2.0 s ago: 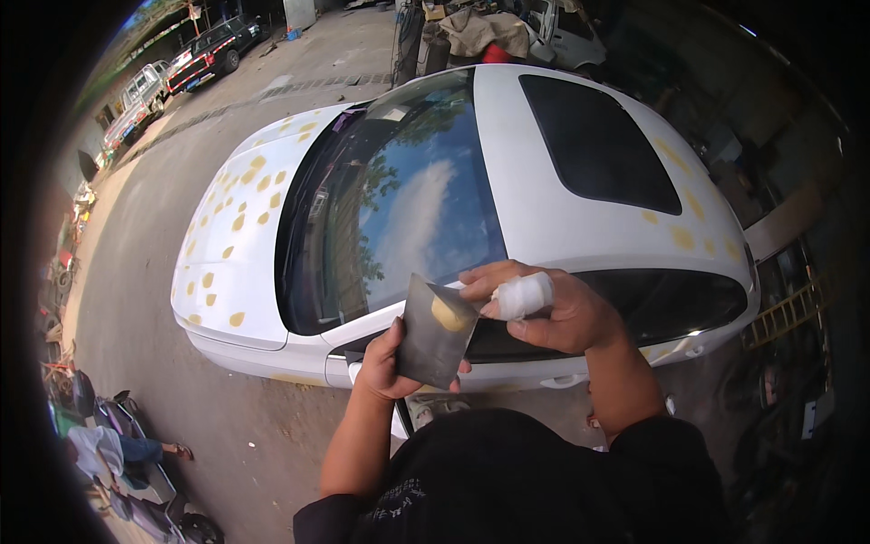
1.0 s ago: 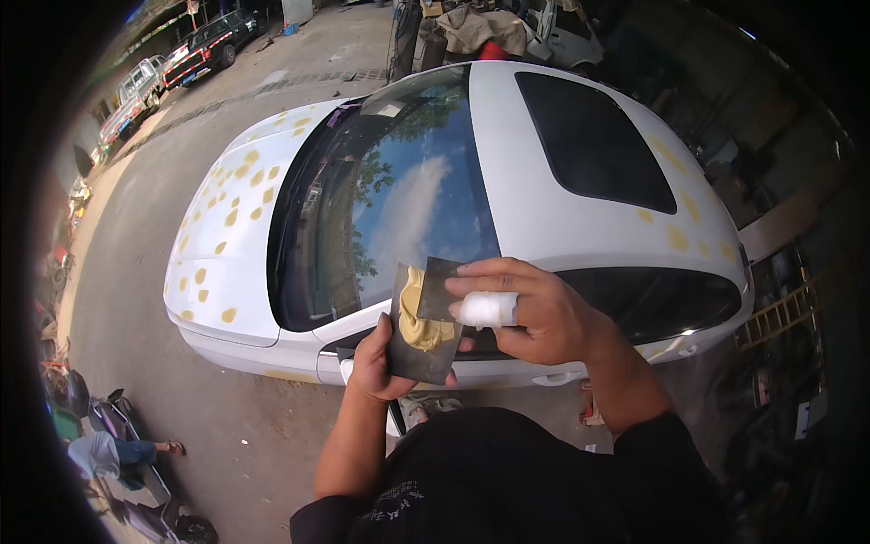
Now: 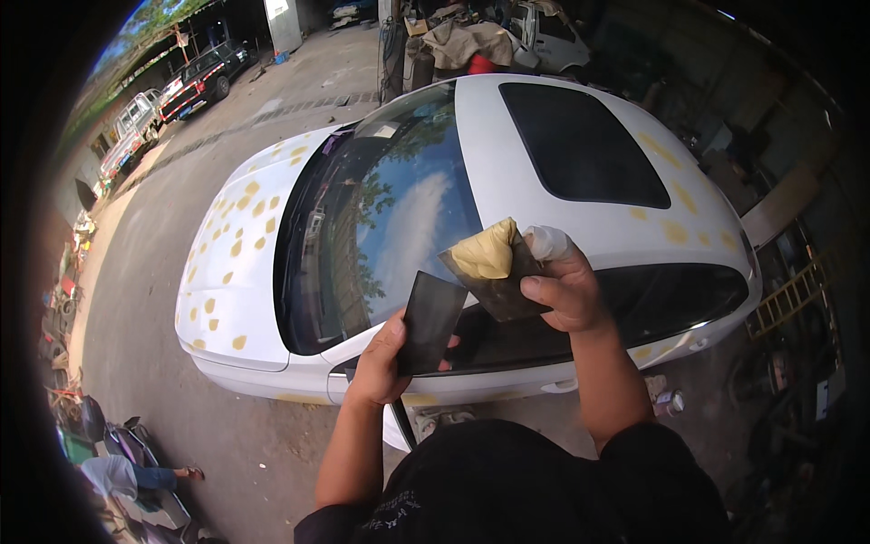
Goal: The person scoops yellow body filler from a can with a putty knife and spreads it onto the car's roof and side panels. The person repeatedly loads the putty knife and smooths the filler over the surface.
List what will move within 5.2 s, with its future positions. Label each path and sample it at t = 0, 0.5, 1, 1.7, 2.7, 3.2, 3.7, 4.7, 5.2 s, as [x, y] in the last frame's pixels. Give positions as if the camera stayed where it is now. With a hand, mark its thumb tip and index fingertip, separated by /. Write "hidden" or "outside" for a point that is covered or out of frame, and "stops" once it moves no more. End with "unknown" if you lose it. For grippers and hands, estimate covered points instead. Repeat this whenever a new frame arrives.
metal putty scraper plate: [430, 324] [424, 307] [427, 295] hidden [479, 259] [497, 235] [487, 221] [435, 196] [447, 202]
metal putty spreader blade: [498, 273] [504, 254] [520, 275] [482, 299] [567, 296] [541, 235] [508, 241] [501, 126] [486, 116]
left hand: [402, 323]/[434, 302] [379, 305]/[434, 285] [413, 322]/[421, 270] unknown
right hand: [522, 293]/[502, 255] [508, 288]/[492, 260] [536, 281]/[537, 237] [485, 322]/[479, 292] [573, 304]/[574, 285] [551, 249]/[544, 235] [519, 255]/[508, 246] [513, 125]/[503, 118] [499, 113]/[485, 110]

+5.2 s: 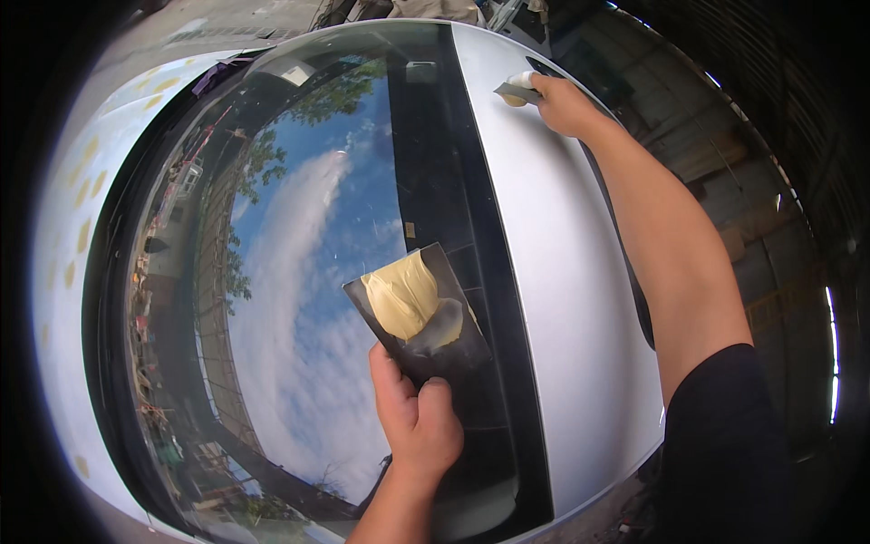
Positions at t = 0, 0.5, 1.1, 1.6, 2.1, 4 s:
metal putty scraper plate: [417, 317] [424, 329] [415, 319] [399, 304] [384, 281] [353, 258]
metal putty spreader blade: [518, 94] [503, 90] [490, 89] [485, 100] [482, 118] [486, 285]
left hand: [431, 380]/[411, 322] [443, 388]/[418, 335] [432, 383]/[403, 324] [419, 368]/[394, 309] [397, 346]/[374, 283] [354, 300]/[347, 248]
right hand: [549, 101]/[521, 82] [529, 93]/[508, 79] [511, 89]/[488, 77] [515, 101]/[487, 87] [517, 123]/[484, 107] [529, 293]/[489, 284]

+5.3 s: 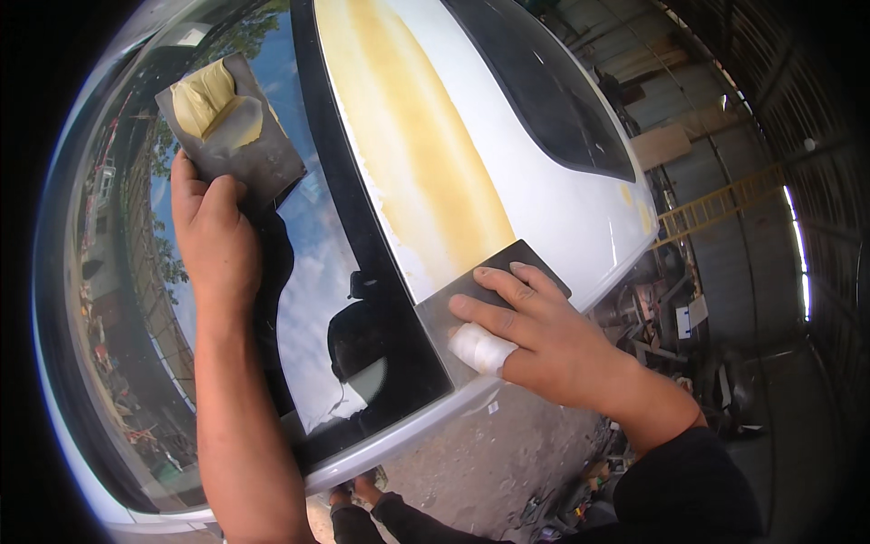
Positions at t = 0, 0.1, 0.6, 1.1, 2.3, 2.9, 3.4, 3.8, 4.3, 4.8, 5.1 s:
metal putty scraper plate: [230, 133] [232, 130] [332, 87] outside [292, 76] [306, 130] [324, 148] [298, 145] [270, 115] [251, 114] [238, 119]
metal putty spreader blade: [487, 310] [495, 319] [701, 69] [667, 38] outside outside outside outside outside [422, 14] [429, 62]
left hand: [229, 185]/[222, 129] [230, 182]/[223, 126] [299, 171]/[308, 64] outside [303, 156]/[271, 70] [326, 220]/[295, 143] [341, 236]/[295, 154] [320, 229]/[273, 155] [287, 192]/[254, 116] [252, 183]/[229, 117] [233, 182]/[224, 122]
right hand: [500, 362]/[486, 353] [514, 373]/[495, 362] [717, 156]/[709, 58] [703, 99]/[670, 10] outside outside outside outside outside [465, 16]/[425, 9] [472, 70]/[432, 58]

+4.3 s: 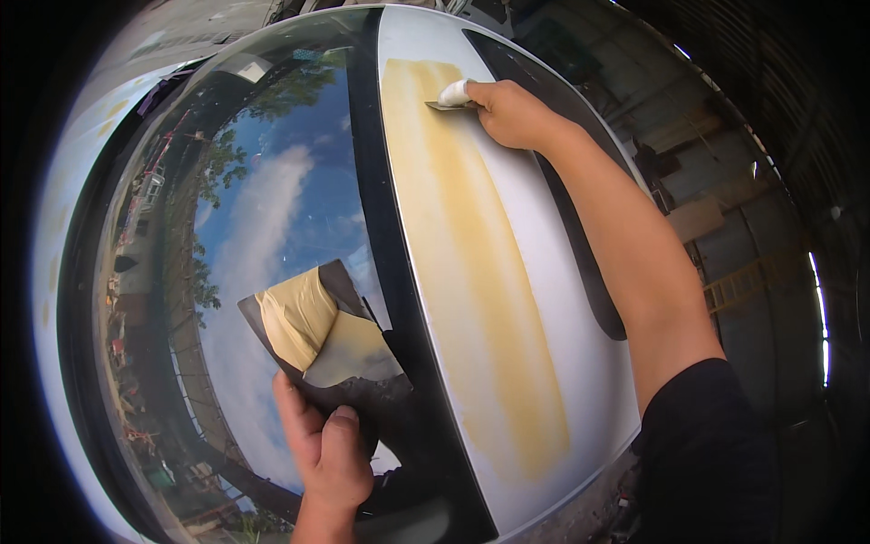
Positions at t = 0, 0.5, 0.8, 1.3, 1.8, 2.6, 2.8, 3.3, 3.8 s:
metal putty scraper plate: [325, 340] [306, 321] [294, 313] [281, 320] [280, 318] [263, 340] [248, 305] [262, 321] [268, 333]
metal putty spreader blade: [451, 106] [460, 186] [461, 252] [473, 374] [507, 445] [437, 355] [517, 134] [479, 46] [438, 41]
left hand: [346, 416]/[311, 333] [314, 387]/[286, 313] [296, 372]/[281, 307] [284, 371]/[272, 310] [279, 368]/[270, 308] [264, 420]/[245, 310] [259, 380]/[230, 282] [286, 396]/[248, 320] [287, 408]/[246, 335]
right hand: [489, 110]/[452, 98] [501, 192]/[463, 178] [500, 263]/[464, 249] [497, 397]/[468, 385] [516, 478]/[492, 468] [497, 389]/[417, 381] [575, 167]/[538, 139] [512, 62]/[479, 38] [466, 48]/[435, 35]

